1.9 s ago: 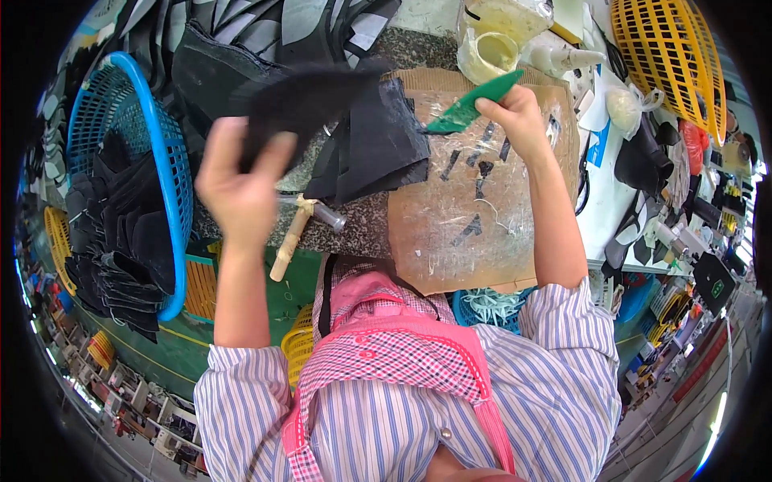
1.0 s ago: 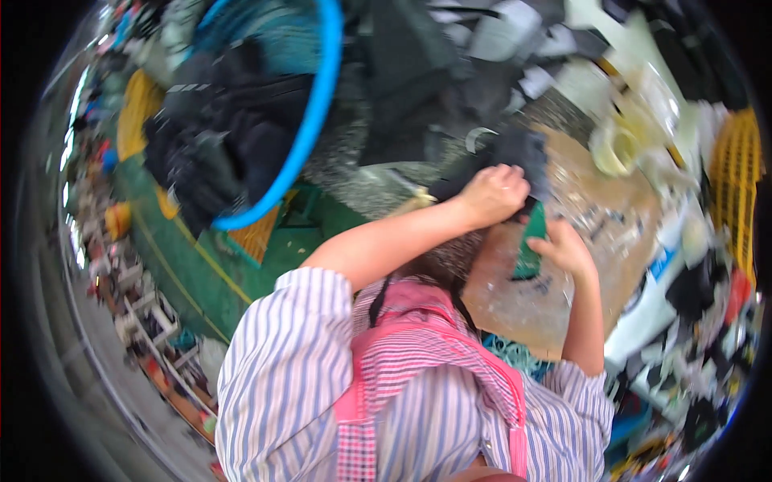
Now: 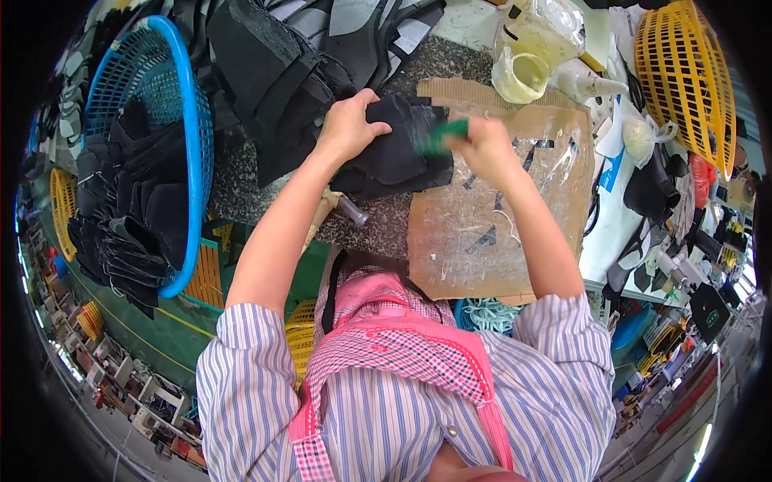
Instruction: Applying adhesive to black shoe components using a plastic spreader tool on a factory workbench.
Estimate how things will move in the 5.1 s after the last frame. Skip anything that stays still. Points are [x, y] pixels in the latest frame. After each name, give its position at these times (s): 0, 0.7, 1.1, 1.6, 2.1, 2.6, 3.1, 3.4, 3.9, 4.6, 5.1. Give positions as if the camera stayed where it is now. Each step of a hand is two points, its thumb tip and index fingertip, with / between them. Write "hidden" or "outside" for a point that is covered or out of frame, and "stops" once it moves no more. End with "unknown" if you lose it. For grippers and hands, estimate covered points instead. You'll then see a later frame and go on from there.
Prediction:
green plastic spreader: [444, 136] [528, 101] [577, 104] [486, 171] [522, 130] [540, 112] [449, 178] [450, 139] [456, 138] [462, 175] [562, 109]
black shoe piece: [398, 145] [239, 34] [244, 55] [244, 55] [244, 55] hidden hidden hidden hidden hidden hidden
black shoe piece: hidden [431, 142] [431, 142] [431, 142] [396, 119] [245, 54] [245, 54] [245, 54] hidden hidden hidden
black shoe piece: hidden hidden hidden hidden [409, 163] [389, 161] [396, 157] [398, 159] [257, 38] [257, 38] hidden
black shoe piece: hidden hidden hidden hidden hidden hidden hidden hidden [402, 151] [364, 83] [235, 50]
left hand: [390, 130]/[376, 103] [206, 75]/[171, 76] [413, 193]/[425, 165] [426, 187]/[430, 174] [373, 117]/[372, 118] [387, 111]/[387, 99] [385, 143]/[386, 112] [387, 139]/[385, 120] [268, 97]/[264, 66] [339, 95]/[336, 81] [395, 127]/[392, 104]
right hand: [450, 141]/[447, 132] [536, 101]/[534, 98] [570, 105]/[569, 102] [487, 165]/[486, 156] [528, 129]/[529, 123] [547, 113]/[547, 107] [452, 175]/[455, 167] [455, 153]/[462, 143] [466, 145]/[461, 137] [475, 171]/[471, 162] [566, 104]/[566, 100]

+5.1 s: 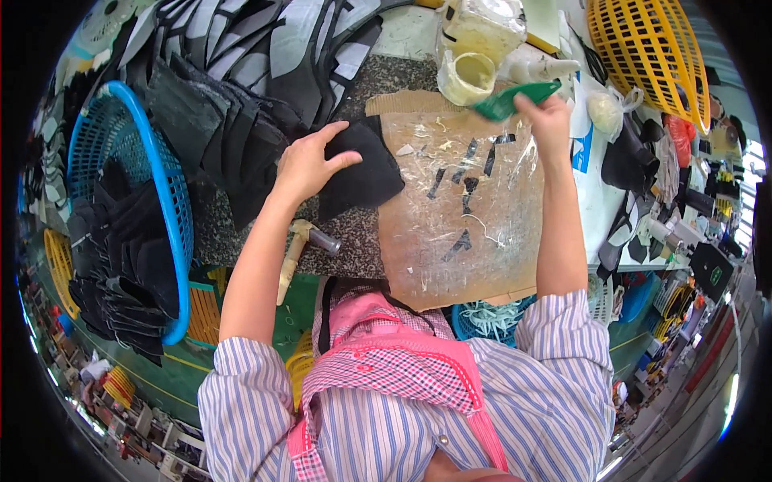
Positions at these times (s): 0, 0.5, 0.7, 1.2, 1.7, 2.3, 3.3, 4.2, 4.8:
green plastic spreader: [514, 100] [429, 173] [414, 147] [411, 154] [424, 182] [505, 109] [478, 169] [465, 92] [465, 92]
black shoe piece: [362, 171] [363, 169] [373, 170] [182, 108] [182, 108] [182, 108] [182, 108] hidden hidden
black shoe piece with logo: hidden hidden hidden [353, 165] [353, 165] [378, 183] [387, 202] hidden hidden
stack of black shoe pieces: [217, 130] [217, 130] [217, 130] [217, 130] [217, 130] [217, 130] [217, 130] [228, 117] [247, 241]
left hand: [349, 154]/[344, 131] [350, 163]/[339, 143] [342, 178]/[344, 171] [260, 158]/[255, 134] [368, 187]/[371, 168] [372, 165]/[379, 161] [339, 211]/[349, 197] [235, 145]/[214, 149] [221, 223]/[230, 212]
right hand: [517, 94]/[516, 90] [432, 162]/[428, 153] [420, 156]/[419, 145] [422, 156]/[417, 147] [435, 175]/[431, 166] [510, 107]/[510, 102] [483, 169]/[486, 159] [258, 100]/[263, 76] [281, 283]/[247, 211]

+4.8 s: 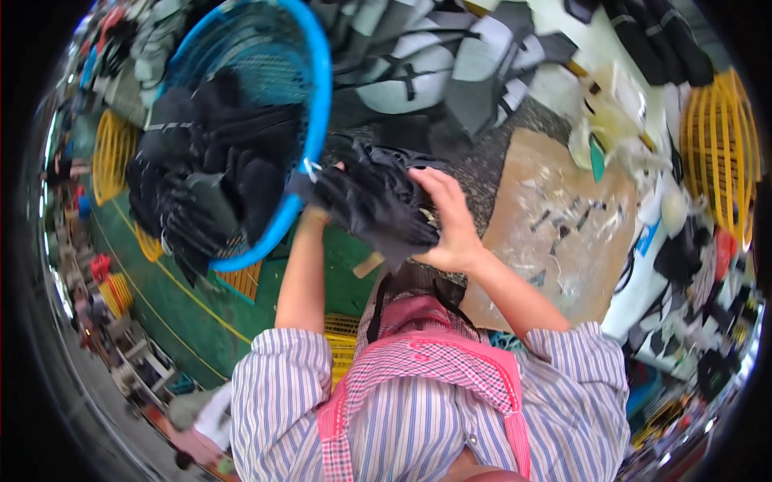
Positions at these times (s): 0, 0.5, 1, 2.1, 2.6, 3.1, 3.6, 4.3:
stack of black shoe pieces: [374, 202] [450, 259] outside [290, 52] [276, 54] stops
black shoe piece: [410, 130] [410, 130] [410, 130] [426, 154] [389, 21] hidden hidden hidden
left hand: [334, 176]/[345, 171] [419, 220]/[403, 164] [213, 0]/[228, 11] [271, 36]/[268, 35] [246, 79]/[249, 67] [279, 124]/[287, 107] [254, 142]/[246, 122] [217, 178]/[211, 159]
right hand: [404, 251]/[412, 176] [513, 276]/[497, 200] [405, 27]/outside [451, 163]/[469, 157] [426, 34]/[437, 14] [299, 84]/[286, 73] [280, 109]/[277, 87] [269, 149]/[263, 105]

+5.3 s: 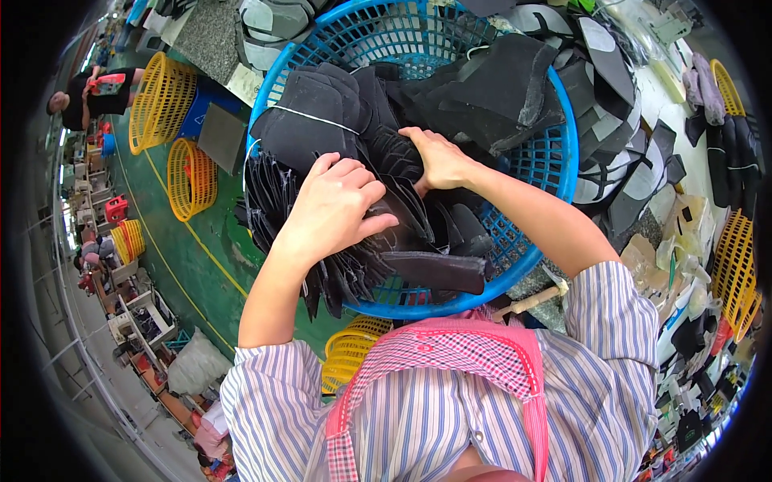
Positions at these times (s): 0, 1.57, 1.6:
left hand: [390, 218]/[377, 194] [407, 202]/[399, 187] [401, 206]/[389, 196]
right hand: [421, 195]/[400, 126] [434, 186]/[427, 101] [435, 184]/[430, 95]

